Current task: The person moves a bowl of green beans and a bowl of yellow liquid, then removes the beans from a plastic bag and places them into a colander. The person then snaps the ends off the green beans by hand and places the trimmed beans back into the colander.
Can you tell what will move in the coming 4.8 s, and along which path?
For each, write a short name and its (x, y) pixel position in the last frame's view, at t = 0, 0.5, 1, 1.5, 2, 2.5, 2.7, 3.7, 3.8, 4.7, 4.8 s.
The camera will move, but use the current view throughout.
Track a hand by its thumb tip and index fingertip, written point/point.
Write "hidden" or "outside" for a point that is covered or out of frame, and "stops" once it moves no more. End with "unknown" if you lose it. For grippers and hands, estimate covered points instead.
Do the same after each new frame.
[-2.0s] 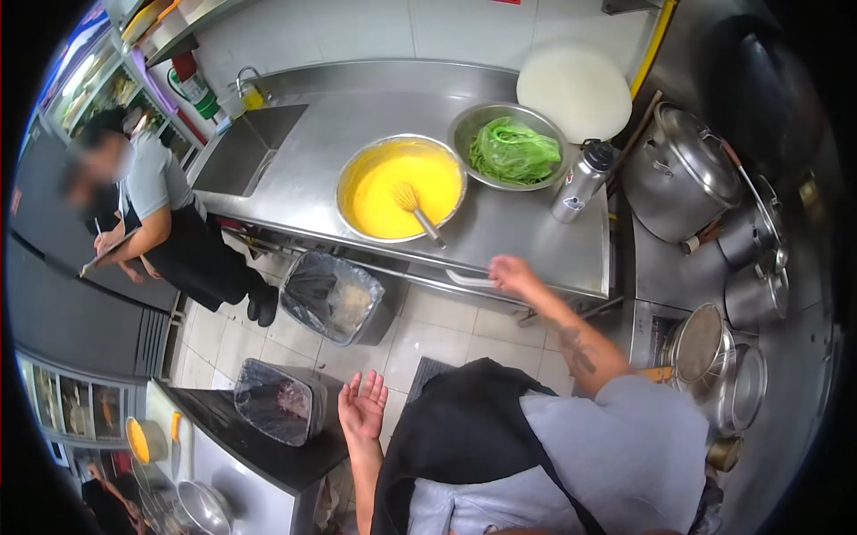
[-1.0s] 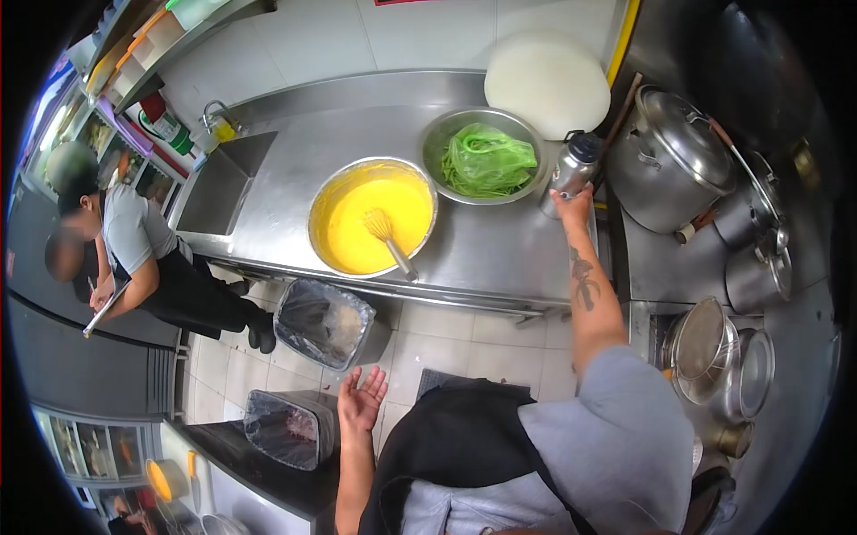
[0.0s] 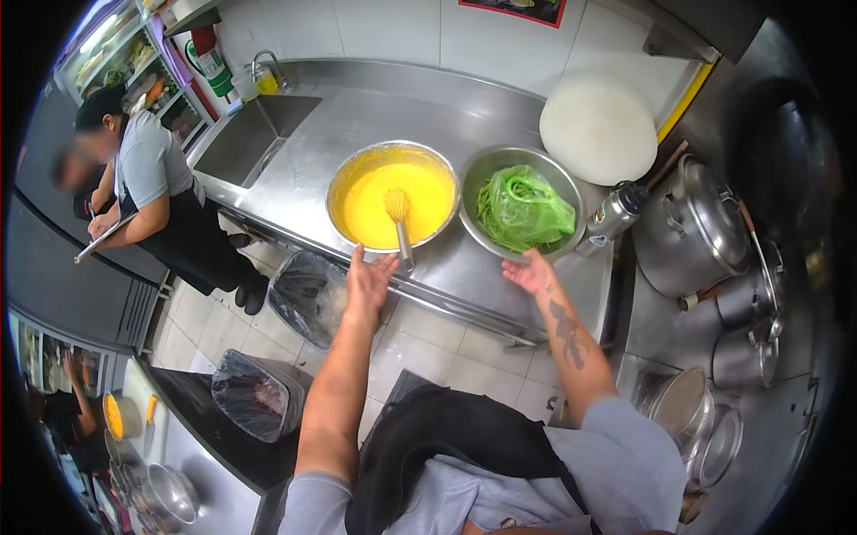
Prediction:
large steel colander: (522, 202) (513, 250) (481, 339) (296, 472) (185, 478) (173, 495) (182, 515) outside stops
green plastic bag: (529, 207) (523, 251) (493, 329) (317, 441) (187, 453) (171, 474) (180, 492) hidden hidden hidden hidden
left hand: (358, 244)/(365, 247) (354, 308)/(368, 305) (333, 442)/(336, 440) (337, 532)/(337, 531) outside outside outside outside outside outside outside
right hand: (524, 250)/(511, 251) (520, 306)/(509, 302) (537, 374)/(528, 362) (393, 462)/(384, 447) (225, 451)/(228, 449) (193, 465)/(196, 463) (200, 487)/(203, 485) outside outside outside outside

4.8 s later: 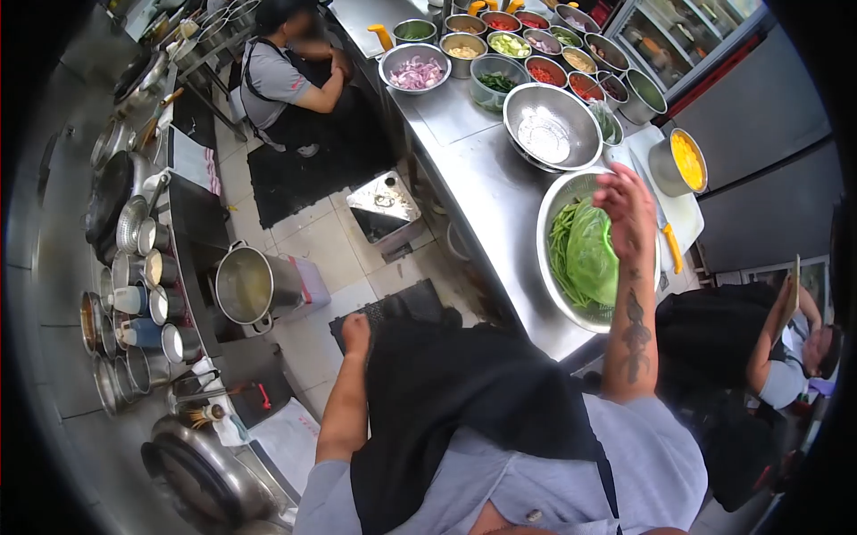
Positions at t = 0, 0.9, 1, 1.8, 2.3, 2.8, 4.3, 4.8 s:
large steel colander: (599, 249) (594, 250) (593, 249) (590, 249) (593, 256) (597, 266) (570, 231) (586, 232)
green plastic bag: (595, 254) (620, 256) (620, 257) (616, 259) (613, 262) (616, 268) (598, 234) (630, 229)
empty steel mixing bowl: (552, 127) (552, 127) (552, 127) (552, 127) (552, 127) (548, 136) (466, 105) (468, 107)
left hand: (366, 314)/(363, 318) (404, 363)/(407, 347) (401, 347)/(403, 341) (381, 263)/(347, 262) (535, 158)/(512, 159) (522, 160)/(516, 160) (433, 140)/(438, 141) (498, 171)/(497, 161)
right hand: (622, 177)/(609, 166) (665, 262)/(677, 253) (655, 269)/(665, 262) (649, 282)/(656, 271) (647, 299)/(654, 290) (647, 311)/(659, 301) (625, 288)/(636, 280) (566, 263)/(575, 240)

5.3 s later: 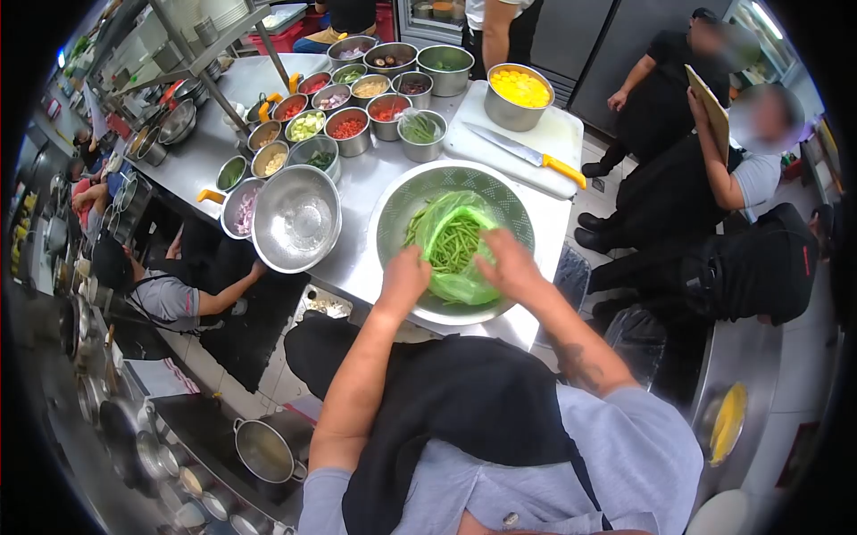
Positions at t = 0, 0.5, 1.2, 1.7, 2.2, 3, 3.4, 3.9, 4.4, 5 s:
green plastic bag: (457, 246) (470, 237) (452, 234) (468, 229) (473, 235) (481, 227) (476, 246) stops
left hand: (426, 261)/(420, 246) (416, 234)/(419, 232) (415, 243)/(383, 219) (392, 263)/(379, 250) (452, 276)/(462, 256) (431, 228)/(430, 231) (434, 247)/(433, 247) (464, 250)/(460, 227) (473, 247)/(473, 241) (466, 248)/(464, 247)
right hand: (478, 256)/(484, 233) (507, 178)/(499, 177) (486, 201)/(476, 194) (455, 282)/(451, 271) (470, 290)/(464, 261) (537, 226)/(530, 217) (484, 289)/(502, 290) (482, 246)/(482, 243) (486, 249)/(485, 243) (483, 262)/(485, 258)

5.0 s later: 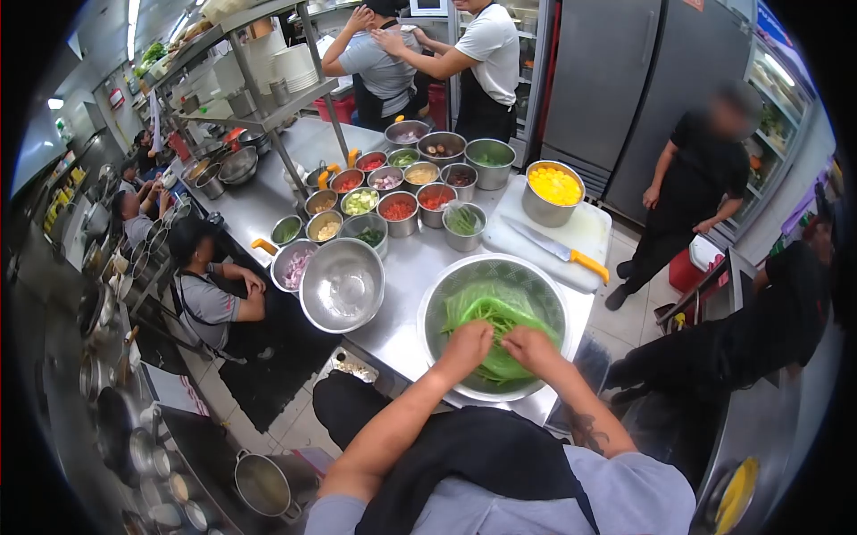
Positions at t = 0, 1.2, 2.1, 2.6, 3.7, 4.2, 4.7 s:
handful of green beans: hidden hidden hidden hidden (536, 315) (531, 320) (521, 324)
right hand: (505, 345)/(507, 343) (495, 322)/(493, 317) (506, 329)/(506, 321) (508, 332)/(506, 324) (526, 311)/(526, 311) (518, 313)/(513, 315) (511, 315)/(504, 317)

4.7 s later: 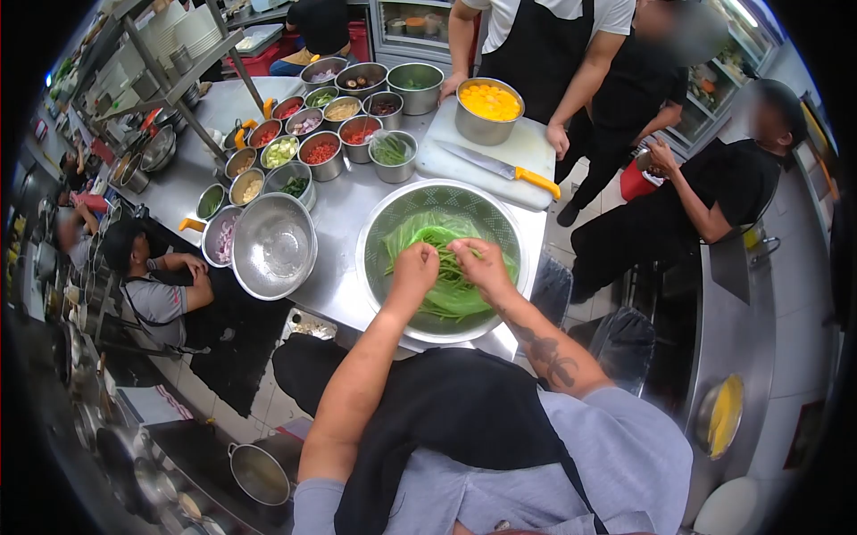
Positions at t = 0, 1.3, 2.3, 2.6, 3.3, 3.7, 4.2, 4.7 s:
handful of green beans: (469, 254) (497, 234) (452, 258) (455, 266) (475, 256) (481, 244) (484, 232) (500, 231)
left hand: (434, 253)/(435, 256) (441, 265)/(439, 260) (432, 247)/(433, 239) (434, 252)/(438, 247) (430, 259)/(430, 261) (460, 267)/(461, 259) (456, 264)/(458, 263) (468, 271)/(467, 268)
right hand: (455, 245)/(449, 248) (483, 220)/(472, 225) (440, 257)/(432, 245) (447, 262)/(447, 260) (465, 251)/(469, 253) (471, 235)/(471, 241) (479, 227)/(474, 235) (500, 212)/(493, 221)

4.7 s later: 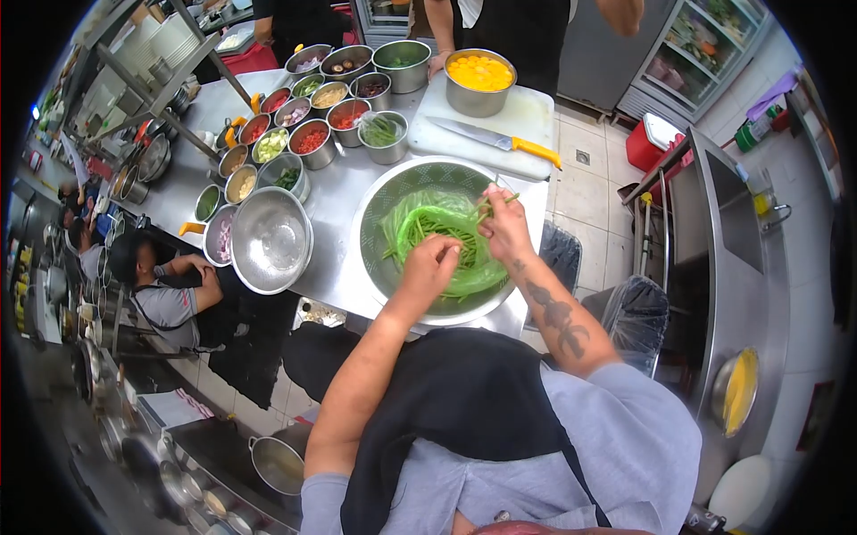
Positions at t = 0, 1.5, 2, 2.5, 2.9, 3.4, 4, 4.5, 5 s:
handful of green beans: (494, 206) (466, 250) (471, 234) (482, 217) (484, 213) (493, 212) (501, 224) (507, 226) (463, 240)
left hand: (461, 251)/(461, 248) (438, 254)/(440, 246) (415, 227)/(417, 231) (464, 246)/(464, 249) (456, 242)/(459, 245) (466, 251)/(470, 250) (478, 268)/(477, 248) (469, 259)/(468, 255) (451, 245)/(450, 244)
right hand: (492, 186)/(486, 196) (469, 252)/(459, 242) (464, 234)/(463, 233) (479, 202)/(470, 209) (477, 205)/(470, 213) (491, 202)/(482, 214) (506, 199)/(498, 209) (507, 202)/(501, 215) (456, 245)/(449, 234)

